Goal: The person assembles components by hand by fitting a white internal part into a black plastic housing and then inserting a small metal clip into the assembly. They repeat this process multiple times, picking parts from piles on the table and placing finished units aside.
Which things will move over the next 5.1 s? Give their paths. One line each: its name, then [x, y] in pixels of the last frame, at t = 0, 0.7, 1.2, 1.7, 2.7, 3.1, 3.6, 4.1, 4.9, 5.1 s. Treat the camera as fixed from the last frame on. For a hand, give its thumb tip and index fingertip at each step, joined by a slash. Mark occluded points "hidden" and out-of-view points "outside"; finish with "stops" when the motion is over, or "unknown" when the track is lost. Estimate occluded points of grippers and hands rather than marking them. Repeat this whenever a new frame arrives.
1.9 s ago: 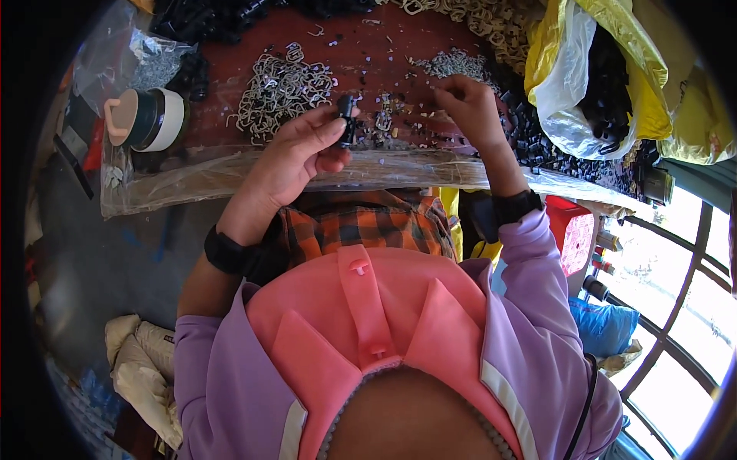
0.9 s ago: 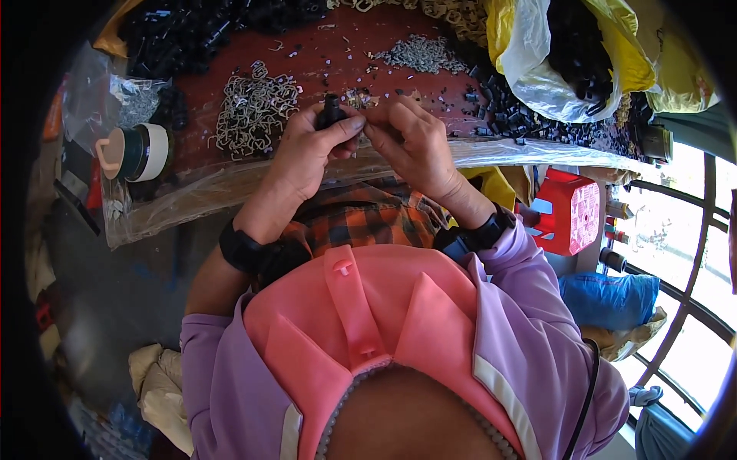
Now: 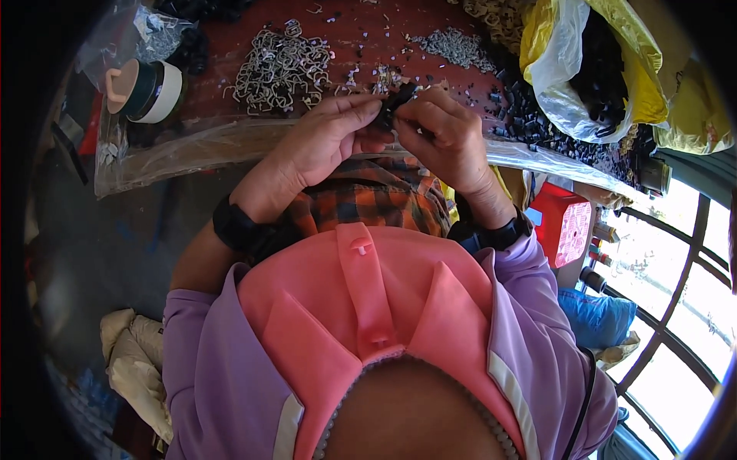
black plastic switch core: [394, 106] [381, 107] [292, 96] [285, 85] [329, 92] [328, 89] [336, 94] [334, 92] [342, 102] [342, 102]
small metal wire clip: hidden hidden hidden [320, 77] [352, 98] [351, 101] [353, 101] [355, 106] hidden hidden
left hand: [374, 105]/[393, 101] [371, 117]/[386, 114] [270, 99]/[291, 91] [268, 94]/[283, 88] [302, 92]/[327, 95] [307, 96]/[325, 91] [315, 103]/[331, 93] [307, 104]/[324, 88] [319, 109]/[337, 105] [324, 110]/[339, 106]
right hand: [405, 122]/[406, 113] [386, 125]/[389, 118] [324, 74]/[320, 68] [330, 70]/[321, 76] [359, 102]/[353, 96] [365, 99]/[361, 102] [363, 95]/[361, 98] [366, 99]/[367, 101] [357, 111]/[363, 110] [357, 115]/[363, 113]

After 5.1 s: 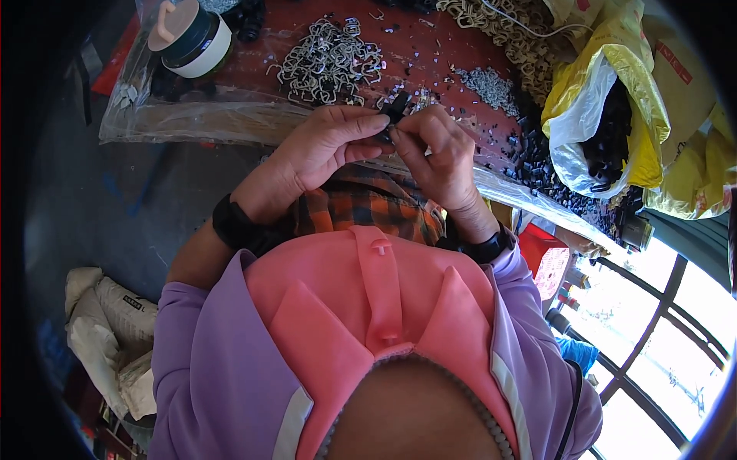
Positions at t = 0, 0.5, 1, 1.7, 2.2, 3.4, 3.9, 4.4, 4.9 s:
black plastic switch core: [391, 116] [372, 110] [371, 103] [389, 115] [376, 144] [394, 119] [411, 115] [407, 144] [407, 128]
off-white plastic insert: hidden hidden hidden [421, 117] [401, 136] [389, 128] [405, 126] [403, 130] [400, 134]
left hand: [373, 118]/[386, 118] [356, 114]/[366, 111] [357, 110]/[367, 102] [370, 118]/[380, 116] [369, 120]/[381, 141] [379, 123]/[388, 121] [396, 125]/[405, 116] [403, 130]/[413, 140] [395, 120]/[400, 131]
right hand: [401, 132]/[409, 132] [453, 63]/[455, 51] [444, 65]/[454, 56] [427, 120]/[417, 94] [403, 156]/[400, 117] [519, 127]/[523, 122] [422, 131]/[428, 109] [418, 151]/[434, 134] [605, 158]/[608, 164]

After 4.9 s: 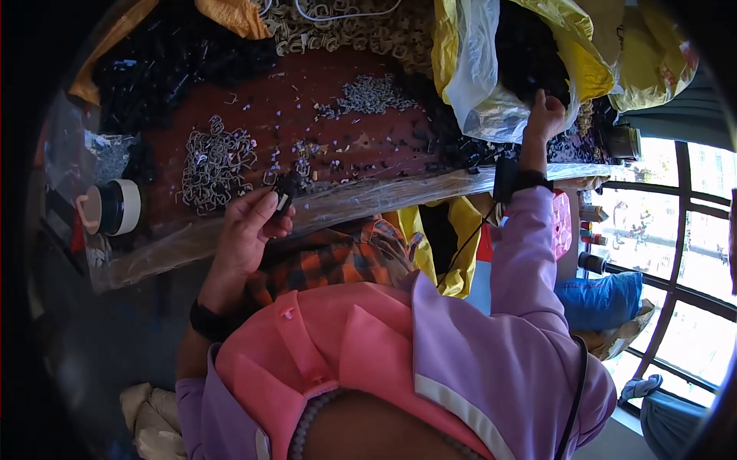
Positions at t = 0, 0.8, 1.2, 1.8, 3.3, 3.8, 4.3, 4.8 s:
black plastic switch core: [286, 194] [277, 202] [273, 205] [288, 217] hidden hidden hidden hidden
off-white plastic insert: [282, 202] [275, 213] [269, 216] [297, 213] hidden hidden hidden hidden
small black plastic button: [295, 182] [282, 189] [279, 196] hidden hidden hidden hidden hidden
black plastic outer housing: hidden hidden [496, 104] [343, 207] [325, 210] [324, 232] [324, 223] [328, 221]
left hand: [269, 195]/[283, 199] [263, 208]/[273, 197] [253, 211]/[263, 196] [303, 222]/[305, 206] [293, 205]/[298, 191] [307, 216]/[305, 188] [311, 231]/[302, 181] [312, 225]/[303, 182]
right hand: [539, 89]/[547, 93] [497, 96]/[506, 77] [491, 106]/[501, 94] [355, 176]/[340, 204] [344, 178]/[323, 183] [329, 270]/[287, 207] [342, 255]/[300, 191] [341, 257]/[304, 188]

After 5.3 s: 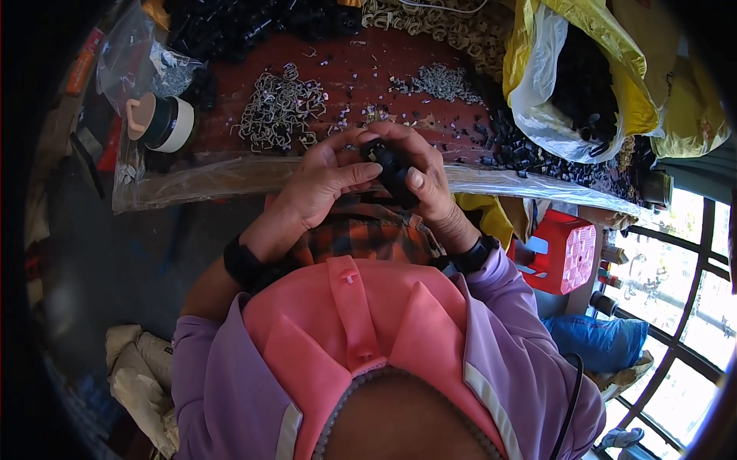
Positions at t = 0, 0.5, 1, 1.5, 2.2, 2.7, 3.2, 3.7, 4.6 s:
black plastic outer housing: [393, 171] [399, 187] [397, 207] [397, 209] hidden hidden hidden hidden hidden
left hand: [374, 167]/[369, 135] [377, 181]/[371, 138] [379, 117]/[399, 108] [413, 133]/[429, 125] [362, 55]/[356, 31] [334, 44]/[331, 36] [334, 103]/[350, 99] [335, 113]/[347, 113] [327, 120]/[342, 121]
right hand: [416, 179]/[376, 128] [426, 196]/[382, 146] [425, 216]/[376, 165] [421, 209]/[380, 170] [490, 236]/[482, 229] [474, 199]/[470, 188] [427, 106]/[426, 99] [406, 97]/[412, 92] [410, 101]/[412, 94]

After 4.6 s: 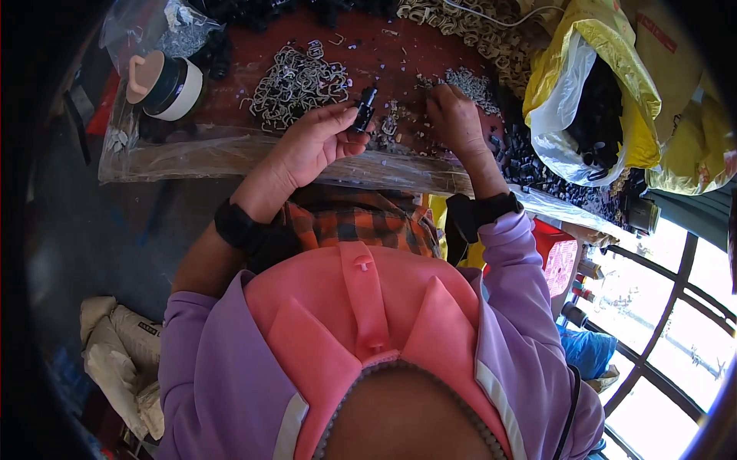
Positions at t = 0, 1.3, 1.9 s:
black plastic switch core: [364, 109] [348, 125] [313, 108]
left hand: [351, 109]/[366, 112] [331, 131]/[343, 129] [301, 116]/[312, 112]
right hand: [432, 101]/[435, 95] [366, 131]/[368, 118] [352, 90]/[349, 94]

